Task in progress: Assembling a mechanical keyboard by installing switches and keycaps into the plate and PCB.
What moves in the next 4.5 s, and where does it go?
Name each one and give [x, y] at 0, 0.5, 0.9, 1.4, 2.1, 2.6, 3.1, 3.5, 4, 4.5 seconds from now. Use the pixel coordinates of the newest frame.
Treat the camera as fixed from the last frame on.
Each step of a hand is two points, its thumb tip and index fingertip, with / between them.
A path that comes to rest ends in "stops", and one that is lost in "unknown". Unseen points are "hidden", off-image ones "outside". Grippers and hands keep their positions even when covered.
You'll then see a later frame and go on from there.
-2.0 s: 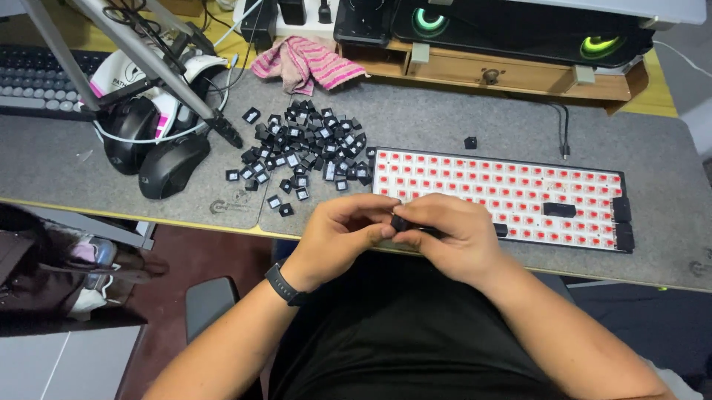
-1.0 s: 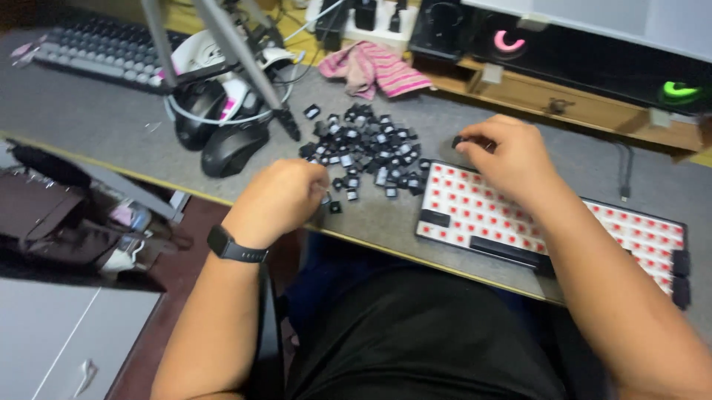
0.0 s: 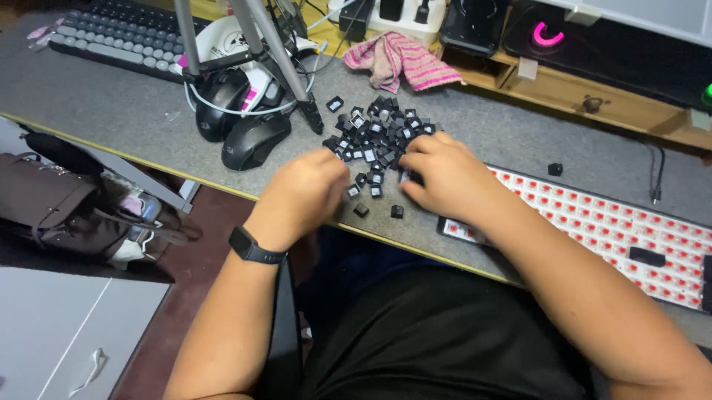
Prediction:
wide black keycap: [435, 162] [404, 173] [427, 210] [437, 229] [563, 237] [644, 231] [645, 229] [645, 229] [644, 228] [636, 229]
left hand: [337, 187]/[342, 187] [403, 200]/[398, 171] [438, 221]/[436, 193] [428, 220]/[440, 192] [444, 271]/[457, 255] [388, 190]/[390, 183] [392, 199]/[394, 190] [389, 192]/[390, 188] stops
right hand: [408, 183]/[404, 165] [420, 164]/[410, 158] [441, 200]/[434, 193] [427, 251]/[443, 213] [582, 257]/[569, 245] [663, 237]/[659, 229] [677, 242]/[660, 234] [675, 241]/[661, 230] [683, 248]/[658, 229] [672, 245]/[648, 229]

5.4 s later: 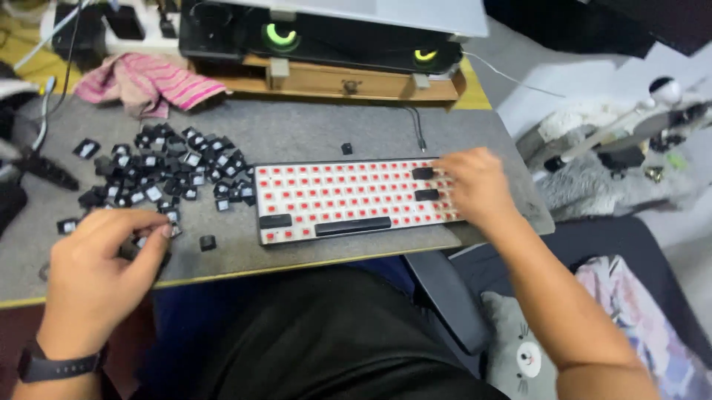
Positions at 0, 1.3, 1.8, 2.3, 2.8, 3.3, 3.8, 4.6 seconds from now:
black keycap: hidden hidden hidden hidden [153, 145] [314, 199] [298, 200] [408, 202]
left hand: [163, 228]/[165, 227] [36, 221]/[60, 204] [81, 206]/[98, 192] [140, 164]/[149, 168] [128, 151]/[143, 140] [304, 210]/[308, 194] [290, 213]/[285, 200] [262, 222]/[269, 219]
right hand: [463, 179]/[434, 168] [430, 193]/[419, 173] [424, 178]/[421, 172] [420, 180]/[418, 173] [438, 180]/[420, 172] [335, 211]/[336, 186] [298, 208]/[295, 194] [409, 210]/[412, 198]

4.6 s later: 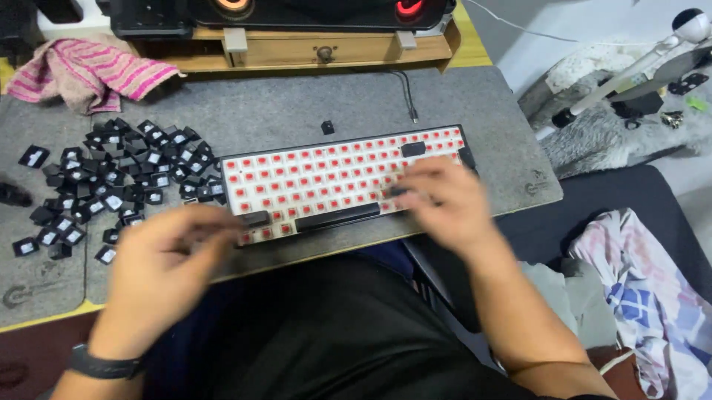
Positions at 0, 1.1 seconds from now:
black keycap: [395, 191] [440, 167]
left hand: [230, 234]/[237, 230] [207, 227]/[213, 234]
right hand: [397, 200]/[399, 186] [446, 169]/[445, 166]

